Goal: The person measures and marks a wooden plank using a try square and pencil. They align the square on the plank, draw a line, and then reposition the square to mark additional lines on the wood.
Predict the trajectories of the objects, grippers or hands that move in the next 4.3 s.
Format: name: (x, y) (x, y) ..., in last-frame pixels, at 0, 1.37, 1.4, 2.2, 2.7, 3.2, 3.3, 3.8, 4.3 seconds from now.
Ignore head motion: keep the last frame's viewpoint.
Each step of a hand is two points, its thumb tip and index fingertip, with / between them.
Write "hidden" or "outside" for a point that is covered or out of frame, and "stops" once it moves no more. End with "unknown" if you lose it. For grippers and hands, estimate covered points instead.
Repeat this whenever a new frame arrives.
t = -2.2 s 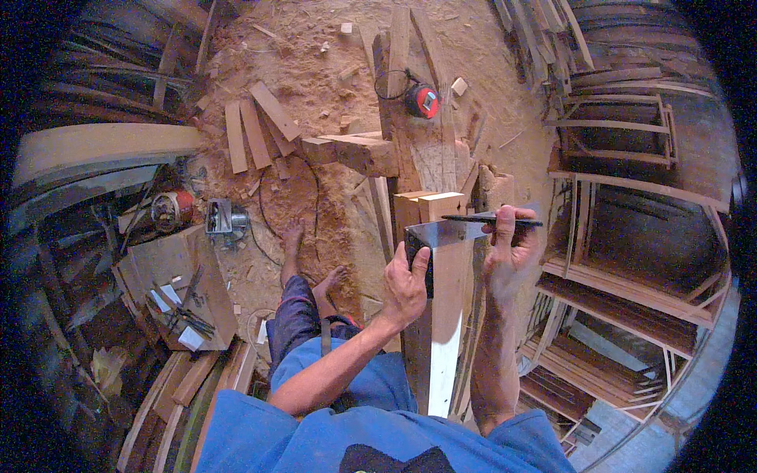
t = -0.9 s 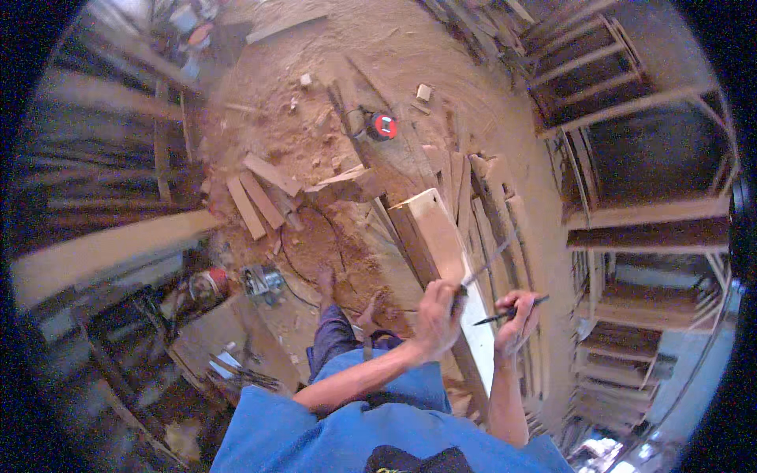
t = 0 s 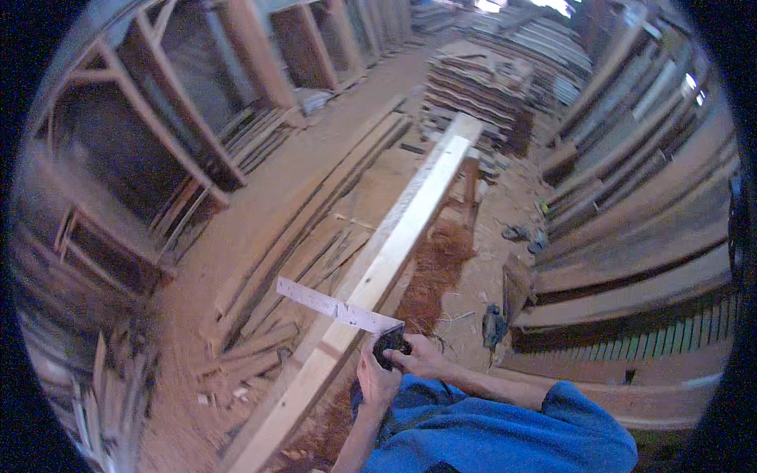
metal try square with black handle: (352, 316) (437, 169) stops
black pencil: hidden hidden hidden hidden hidden hidden hidden (470, 149) (489, 160)
left hand: (397, 356)/(377, 332) (453, 205)/(439, 170) (453, 203)/(438, 169) (452, 197)/(441, 164) stops
right hand: (387, 352)/(387, 348) (449, 192)/(449, 197) (448, 190)/(448, 195) (445, 186)/(440, 191) (443, 189)/(439, 195) (446, 188)/(441, 193) (456, 187)/(452, 191) (466, 145)/(466, 151) (478, 158)/(478, 169)

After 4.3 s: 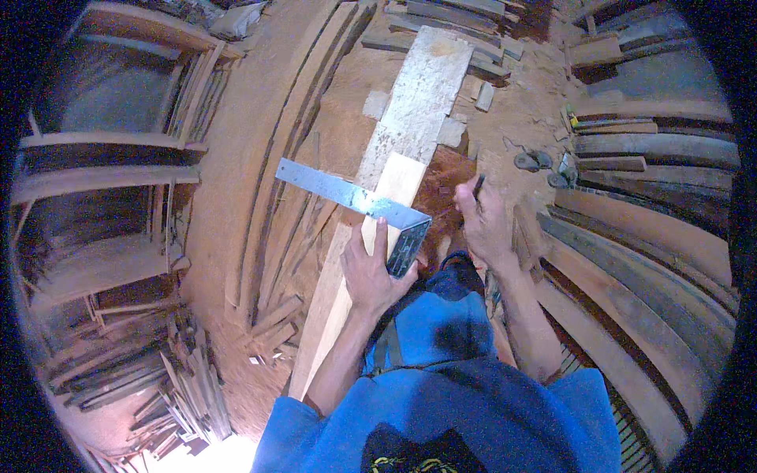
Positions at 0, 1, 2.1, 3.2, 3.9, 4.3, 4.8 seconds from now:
metal try square with black handle: (373, 203) (379, 179) (380, 177) (384, 170) (377, 183) stops
left hand: (411, 264)/(381, 217) (417, 239)/(388, 188) (417, 238)/(388, 185) (424, 235)/(393, 184) (413, 242)/(383, 191) stops
right hand: (452, 192)/(455, 204) (403, 224)/(398, 219) (403, 223)/(400, 219) (458, 181)/(458, 179) (401, 228)/(399, 224) stops

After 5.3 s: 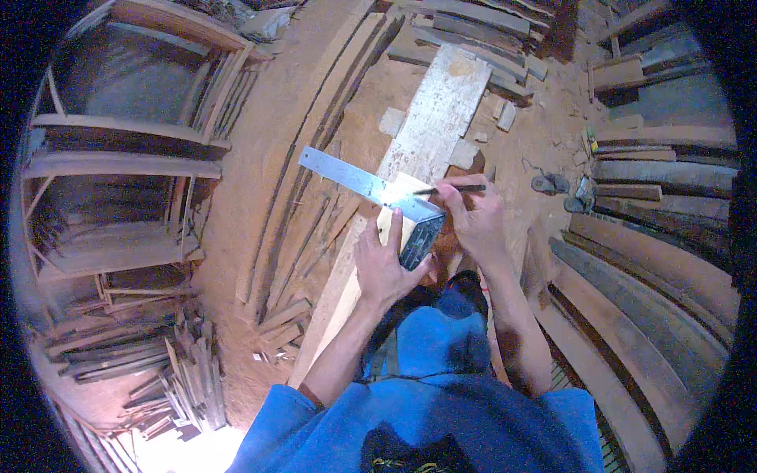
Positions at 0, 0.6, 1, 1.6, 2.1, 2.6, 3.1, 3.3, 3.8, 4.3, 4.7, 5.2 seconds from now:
metal try square with black handle: (387, 195) (391, 193) (487, 258) (457, 231) (443, 219) (475, 235) (471, 247) (468, 248) (463, 249) stops
long pale wooden plank: (343, 310) (343, 310) (343, 310) (351, 335) (346, 342) (336, 334) (331, 337) (329, 337) (321, 339) (322, 330) stops
left hand: (425, 256)/(396, 208) (432, 258)/(400, 208) (350, 371)/(311, 353) (325, 400)/(304, 380) (313, 408)/(309, 394) (349, 347)/(321, 319) (392, 250)/(373, 224) stops
right hand: (447, 190)/(447, 191) (431, 210)/(441, 201) (510, 299)/(513, 293) (489, 283)/(485, 264) (475, 266)/(467, 244) (482, 291)/(488, 261) (511, 289)/(507, 255) (506, 288)/(502, 253) (501, 291)/(497, 254) stops

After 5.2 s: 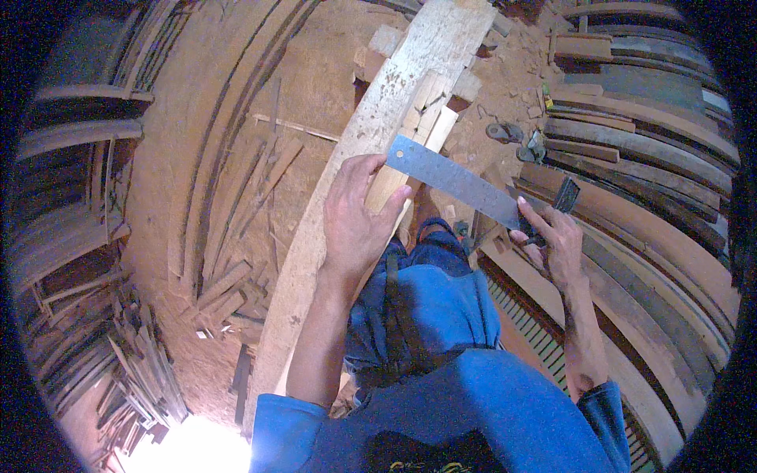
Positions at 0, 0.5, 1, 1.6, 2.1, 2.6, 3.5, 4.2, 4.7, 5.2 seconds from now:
metal try square with black handle: (475, 192) (494, 177) hidden hidden outside outside (482, 4) (468, 26) (449, 24) (473, 76)
long pale wooden plank: (315, 302) (319, 306) (333, 302) (327, 317) (306, 354) (300, 308) (323, 333) (334, 332) (331, 331) (313, 344)
left hand: (407, 190)/(385, 158) (406, 191)/(381, 159) (421, 191)/(400, 155) (409, 195)/(376, 174) (344, 294)/(307, 302) (307, 393)/(310, 389) (298, 394)/(291, 367) (320, 366)/(326, 336) (324, 366)/(329, 336) (307, 378)/(299, 352)
right hand: (517, 236)/(519, 199) (523, 220)/(531, 189) (539, 242)/(532, 246) (540, 102)/(540, 106) (423, 52)/(431, 45) (425, 42)/(425, 31) (474, 48)/(477, 54) (475, 56)/(467, 70) (465, 53)/(459, 68) (458, 46)/(446, 63)

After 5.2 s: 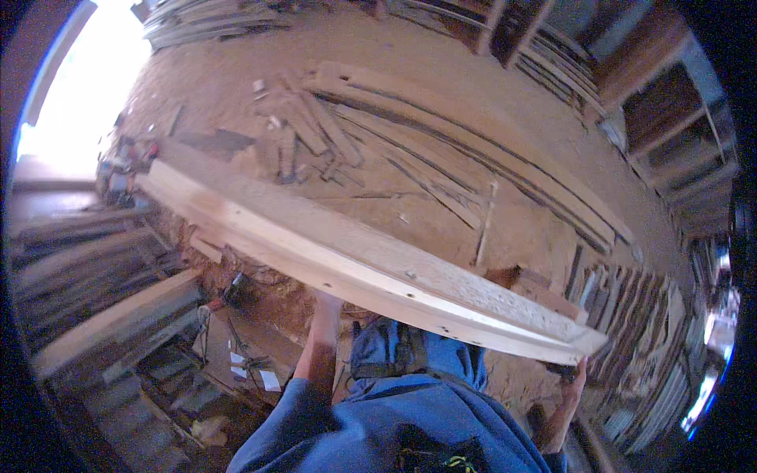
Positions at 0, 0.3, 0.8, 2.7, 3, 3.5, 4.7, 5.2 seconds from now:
metal try square with black handle: (570, 367) (547, 348) (470, 288) (216, 168) (210, 168) (254, 123) (329, 182) (333, 179)
long pale wooden plank: (355, 279) (328, 253) (297, 240) (238, 199) (238, 205) (204, 197) (203, 241) (204, 240)
left hand: (298, 267)/(322, 252) (276, 250)/(295, 230) (282, 244)/(302, 224) (215, 196)/(233, 189) (214, 204)/(231, 192) (160, 183)/(162, 189) (172, 179)/(157, 190) (172, 181)/(157, 192)
right hand: (586, 357)/(574, 351) (591, 359)/(607, 353) (453, 292)/(465, 281) (208, 173)/(222, 176) (200, 176)/(216, 179) (242, 152)/(249, 157) (330, 195)/(336, 194) (327, 184)/(332, 185)

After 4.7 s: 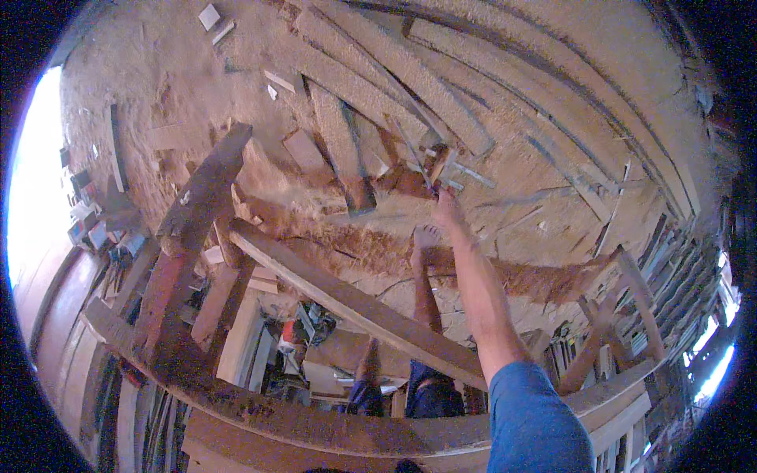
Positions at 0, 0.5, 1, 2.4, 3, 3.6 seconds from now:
metal try square with black handle: (422, 169) (443, 183) (499, 235) hidden hidden hidden
long pale wooden plank: (355, 464) (353, 459) (379, 472) outside stops
small wooden offcut block: (439, 162) (442, 171) (455, 254) outside outside outside
left hand: (239, 450)/(216, 441) (241, 451)/(219, 442) outside/(235, 463) outside outside outside
right hand: (434, 200)/(439, 191) (438, 199)/(441, 193) (485, 307)/(484, 295) unknown

